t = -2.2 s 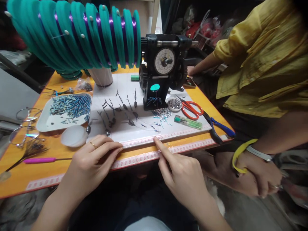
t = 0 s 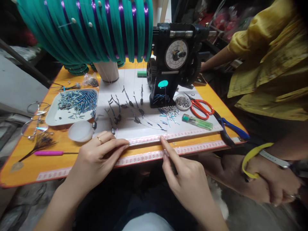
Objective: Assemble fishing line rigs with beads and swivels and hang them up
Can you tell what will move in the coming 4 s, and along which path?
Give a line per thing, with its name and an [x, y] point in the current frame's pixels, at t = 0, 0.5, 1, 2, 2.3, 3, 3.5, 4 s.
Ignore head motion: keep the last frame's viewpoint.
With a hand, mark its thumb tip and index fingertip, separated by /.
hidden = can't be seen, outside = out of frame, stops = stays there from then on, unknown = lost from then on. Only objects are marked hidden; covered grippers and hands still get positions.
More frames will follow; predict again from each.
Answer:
fishing line rig with swivel: [144, 141] [144, 140] [127, 161] [117, 178] [115, 175] [105, 174] [109, 175] [120, 175]
left hand: [123, 146]/[129, 145] [123, 145]/[129, 144] [118, 160]/[125, 162] [118, 178]/[113, 169] [112, 180]/[109, 179] [105, 180]/[101, 180] [111, 181]/[112, 180] [117, 183]/[116, 186]
right hand: [166, 158]/[163, 137] [168, 157]/[163, 137] [144, 178]/[135, 166] [122, 183]/[117, 179] [120, 182]/[114, 177] [113, 175]/[104, 174] [120, 177]/[107, 177] [176, 165]/[175, 156]

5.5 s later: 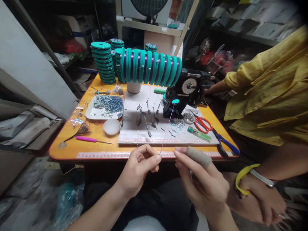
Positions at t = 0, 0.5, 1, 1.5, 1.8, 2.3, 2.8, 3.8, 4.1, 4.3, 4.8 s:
fishing line rig with swivel: [160, 154] [147, 146] [152, 148] [156, 155] [158, 154] [156, 151] [157, 152] [162, 151] [162, 156] [164, 157] [170, 158]
left hand: [164, 156]/[156, 161] [144, 149]/[147, 152] [150, 155]/[152, 160] [157, 155]/[154, 160] [157, 154]/[157, 160] [157, 152]/[154, 158] [156, 154]/[157, 158] [158, 160]/[167, 164] [162, 157]/[162, 165] [166, 159]/[166, 165] [173, 162]/[173, 162]
right hand: [182, 163]/[176, 152] [155, 141]/[147, 143] [154, 138]/[147, 138] [159, 70]/[154, 54] [147, 43]/[156, 65] [175, 62]/[166, 56] [158, 159]/[155, 154] [159, 138]/[152, 142] [173, 152]/[168, 151] [164, 163]/[162, 160] [183, 162]/[173, 160]

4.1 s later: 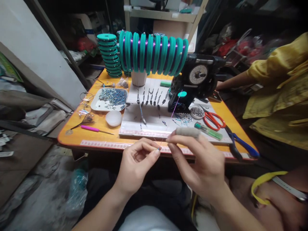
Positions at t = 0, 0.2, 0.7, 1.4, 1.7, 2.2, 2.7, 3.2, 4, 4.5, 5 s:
fishing line rig with swivel: [159, 149] [162, 150] [170, 152] [178, 157] [173, 156] [172, 154] [166, 151] [160, 150] [169, 153] [169, 149] [169, 153]
left hand: [160, 150]/[159, 158] [163, 152]/[163, 158] [172, 156]/[172, 157] [174, 159]/[175, 164] [166, 157]/[171, 160] [165, 156]/[171, 159] [160, 153]/[166, 156] [160, 151]/[157, 159] [170, 152]/[165, 158] [165, 157]/[173, 162] [170, 154]/[164, 161]
right hand: [171, 145]/[165, 143] [162, 156]/[160, 154] [184, 157]/[173, 155] [192, 168]/[183, 168] [188, 164]/[177, 166] [182, 164]/[178, 166] [174, 146]/[162, 148] [171, 146]/[159, 148] [166, 162]/[169, 164] [168, 137]/[163, 137] unknown

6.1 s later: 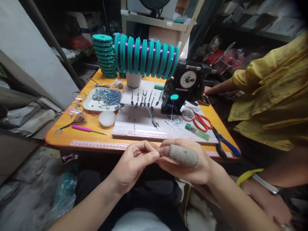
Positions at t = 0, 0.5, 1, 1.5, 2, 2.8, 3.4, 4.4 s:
left hand: [161, 154]/[156, 159] [153, 157]/[162, 160] [161, 153]/[156, 159] [152, 156]/[162, 159] [160, 152]/[155, 158] [157, 153]/[154, 161] [154, 154]/[158, 159] [151, 155]/[152, 159]
right hand: [159, 163]/[161, 161] [157, 136]/[151, 141] [157, 164]/[158, 163] [154, 136]/[150, 139] [159, 161]/[160, 163] [163, 155]/[158, 152] [162, 143]/[158, 149] [165, 161]/[156, 159]

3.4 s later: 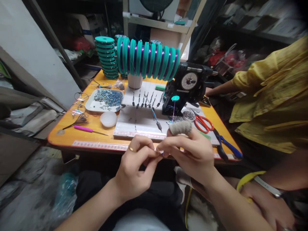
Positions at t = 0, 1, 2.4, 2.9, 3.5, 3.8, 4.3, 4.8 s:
fishing line rig with swivel: [161, 152] [155, 155] [148, 149] [151, 146] [150, 144] stops
left hand: [156, 155]/[159, 160] [152, 156]/[153, 160] [146, 149]/[145, 156] [144, 142]/[149, 146] [149, 145]/[150, 144] [149, 146]/[151, 145] [149, 146]/[150, 146] [148, 145]/[149, 139]
right hand: [164, 145]/[160, 150] [166, 162]/[157, 160] [153, 152]/[147, 149] [157, 147]/[154, 146] [152, 145]/[152, 142] [153, 145]/[153, 142] [152, 145]/[153, 142] [150, 147]/[147, 142]

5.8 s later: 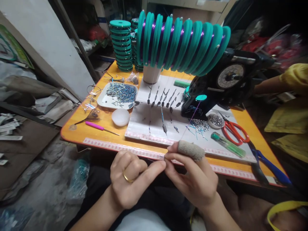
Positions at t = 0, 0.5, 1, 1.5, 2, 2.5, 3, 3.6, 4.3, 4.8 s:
pink-handled hook needle: [100, 128] [100, 128] [100, 128] [100, 128] [100, 128] [102, 139] [108, 152] [120, 177] [116, 179] [115, 179]
fishing line rig with swivel: [165, 159] [168, 162] [163, 169] [161, 170] [132, 172] [141, 165] [143, 163] [143, 163] [96, 180] [112, 158]
left hand: [152, 163]/[163, 161] [156, 162]/[165, 163] [159, 165]/[159, 166] [159, 162]/[159, 163] [125, 152]/[124, 154] [113, 157]/[119, 156] [138, 164]/[137, 169] [138, 165]/[137, 169] [89, 230]/[109, 218] [113, 165]/[111, 158]
right hand: [168, 160]/[166, 156] [172, 163]/[171, 160] [172, 168]/[168, 169] [170, 171]/[166, 172] [145, 171]/[138, 174] [150, 166]/[145, 166] [151, 164]/[147, 163] [149, 163]/[145, 163] [183, 134]/[166, 139] [244, 162]/[256, 153]

